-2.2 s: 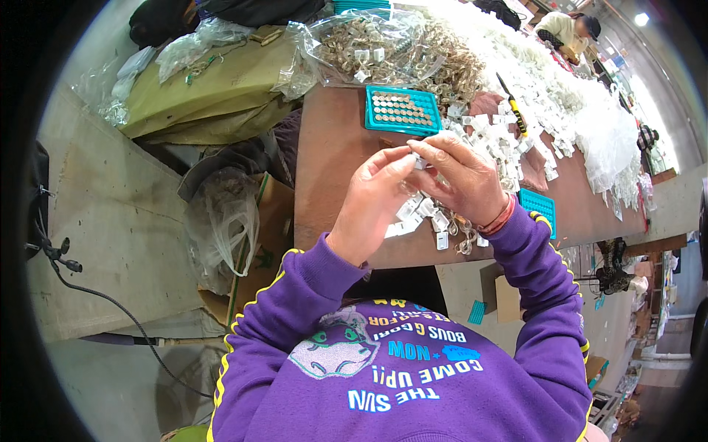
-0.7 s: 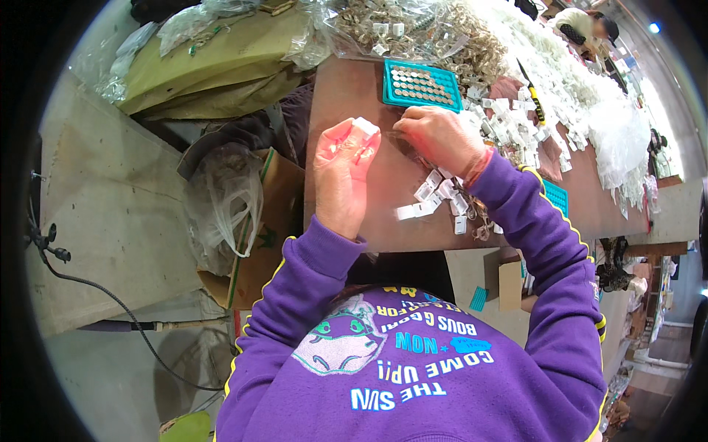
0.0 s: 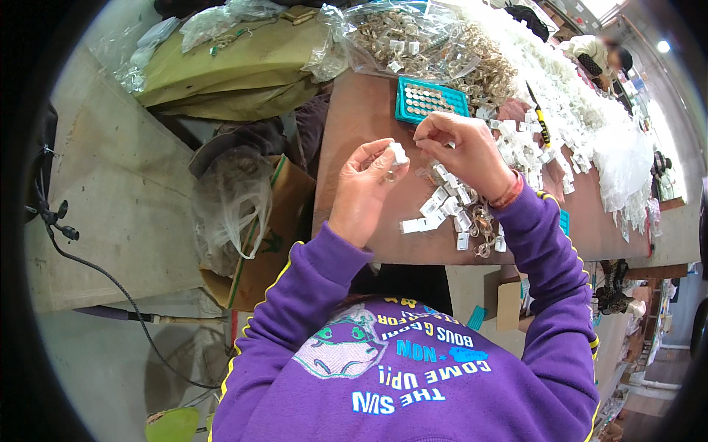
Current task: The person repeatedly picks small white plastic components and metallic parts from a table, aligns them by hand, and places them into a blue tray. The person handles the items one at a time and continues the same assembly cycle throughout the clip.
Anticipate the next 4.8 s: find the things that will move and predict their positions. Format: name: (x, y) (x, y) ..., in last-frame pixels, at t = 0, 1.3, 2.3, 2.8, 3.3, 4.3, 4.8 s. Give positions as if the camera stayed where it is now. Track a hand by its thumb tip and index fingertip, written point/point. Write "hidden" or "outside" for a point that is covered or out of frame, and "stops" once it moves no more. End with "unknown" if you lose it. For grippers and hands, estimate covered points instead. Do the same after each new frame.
white plastic battery case with LED wire: (398, 154) (403, 173) (393, 165) stops
left hand: (386, 152)/(389, 142) (398, 160)/(406, 153) (381, 157)/(389, 150) stops
right hand: (424, 143)/(420, 138) (413, 170)/(407, 155) (405, 165)/(411, 155) (404, 164)/(412, 155) (400, 169)/(410, 158) (404, 161)/(409, 154) (400, 161)/(408, 151)

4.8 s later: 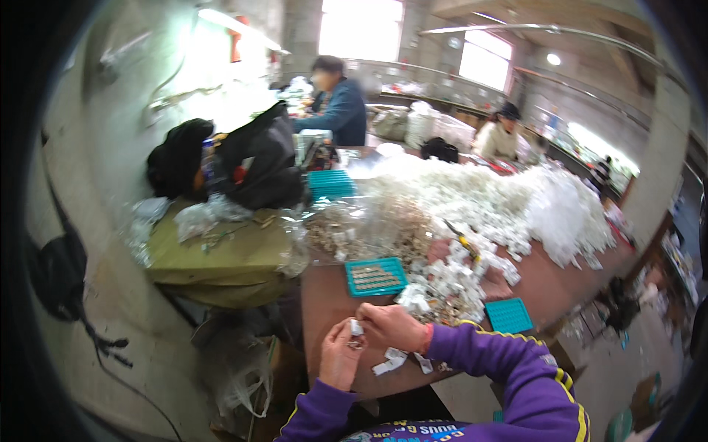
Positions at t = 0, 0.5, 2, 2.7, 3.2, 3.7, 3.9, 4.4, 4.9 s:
left hand: (346, 325)/(352, 319) (341, 325)/(347, 319) (331, 222)/(325, 182) unknown
right hand: (360, 325)/(363, 317) (356, 325)/(362, 318) (499, 281)/(492, 272) (583, 149)/(560, 123) (560, 161)/(540, 143) (634, 251)/(611, 205) (540, 302)/(528, 276) (417, 359)/(411, 331) (421, 345)/(415, 325)

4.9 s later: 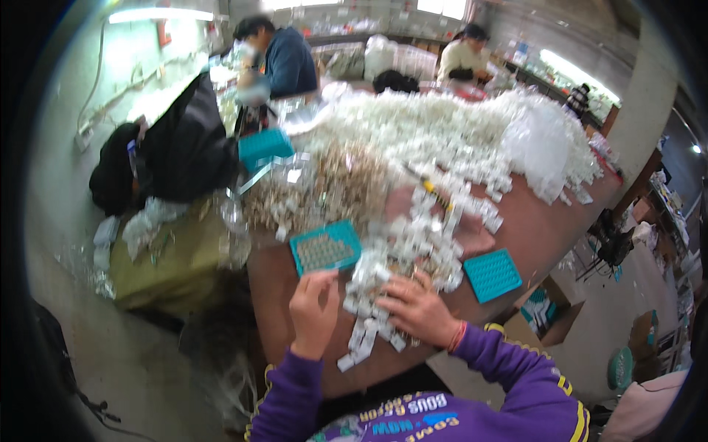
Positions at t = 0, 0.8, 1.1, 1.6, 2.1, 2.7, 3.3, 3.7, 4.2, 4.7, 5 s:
coiled LED wire with small switch: hidden hidden hidden (377, 247) (350, 305) (352, 305) (377, 325) (384, 325) (447, 343) (432, 333) (387, 318)
white hinged plastic battery case: hidden hidden hidden hidden hidden hidden hidden hidden hidden (381, 207) (335, 270)
left hand: (332, 284)/(334, 275) (331, 281)/(335, 272) (334, 283)/(337, 274) (356, 291)/(341, 264) (354, 311)/(354, 311) (349, 317)/(360, 320) (356, 327)/(375, 323) (358, 301)/(359, 290) (396, 216)/(397, 214) (380, 205)/(378, 198) (322, 272)/(321, 256)
right hand: (392, 320)/(381, 302) (395, 229)/(389, 223) (382, 229)/(378, 225) (389, 244)/(386, 241) (365, 295)/(357, 294) (371, 297)/(356, 291) (384, 289)/(376, 291) (397, 328)/(392, 321) (439, 328)/(435, 326) (426, 316)/(422, 312) (371, 295)/(363, 295)

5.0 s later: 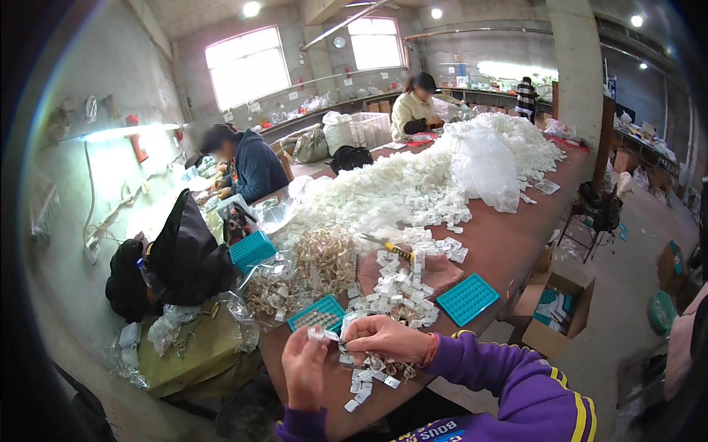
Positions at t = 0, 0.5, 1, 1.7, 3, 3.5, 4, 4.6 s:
coiled LED wire with small switch: (367, 359) (331, 351) (326, 355) (330, 362) (333, 363) (339, 366) (339, 364) (333, 362)
white hinged plastic battery case: (322, 334) (312, 342) (308, 348) (308, 352) (314, 352) (325, 354) (311, 344) (306, 346)
left hand: (311, 337)/(309, 326) (312, 350)/(305, 338) (317, 356)/(313, 347) (316, 361)/(307, 358) (321, 361)/(313, 358) (334, 368)/(323, 362) (314, 352)/(311, 350) (315, 354)/(309, 356)
right hand: (348, 344)/(344, 346) (329, 346)/(327, 348) (321, 352)/(322, 354) (322, 356)/(323, 356) (325, 358)/(328, 358) (337, 365)/(339, 361) (320, 340)/(328, 349) (330, 357)/(331, 355)

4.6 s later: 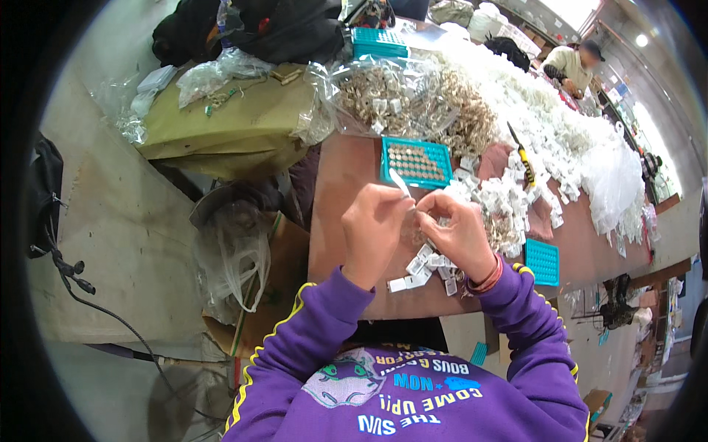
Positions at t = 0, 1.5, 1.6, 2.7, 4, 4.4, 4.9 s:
coiled LED wire with small switch: (418, 224) (399, 219) (399, 219) (395, 218) (388, 219) (383, 220) (384, 225)
silver button cell battery: hidden (440, 169) (442, 164) (405, 186) hidden hidden hidden
left hand: (404, 201)/(396, 198) (387, 187)/(391, 189) (388, 187)/(391, 188) (391, 194)/(393, 193) (380, 190)/(386, 191) stops
right hand: (420, 217)/(422, 215) (443, 169)/(443, 165) (444, 166)/(443, 162) (410, 199)/(412, 190) (402, 204)/(397, 190) (414, 181)/(413, 160) (431, 172)/(432, 170)

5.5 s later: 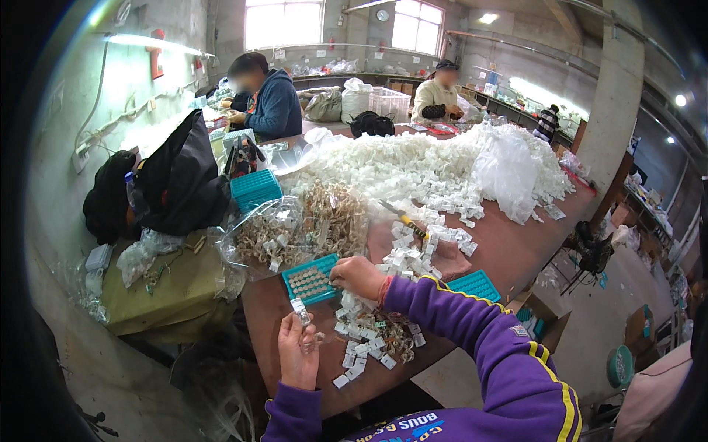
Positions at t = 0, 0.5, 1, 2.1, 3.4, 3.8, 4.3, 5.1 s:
coiled LED wire with small switch: (310, 337) (314, 332) (315, 338) (325, 332) (318, 332) (329, 329) (300, 323) (304, 326)
white hinged plastic battery case: (300, 311) (302, 309) (306, 307) (313, 305) (311, 312) (319, 308) (285, 306) (292, 307)
silver button cell battery: hidden hidden (344, 273) (318, 312) hidden hidden hidden hidden
left hand: (293, 316)/(298, 314) (297, 314)/(302, 311) (297, 313)/(301, 311) (308, 314)/(310, 311) (299, 311)/(312, 303) (314, 315)/(319, 302) (275, 311)/(274, 303) (285, 313)/(283, 303)
right hand: (333, 284)/(333, 279) (347, 279)/(343, 272) (349, 276)/(346, 272) (323, 311)/(321, 305) (322, 320)/(307, 306) (330, 317)/(317, 306) (335, 327)/(334, 326) (327, 314)/(323, 312)

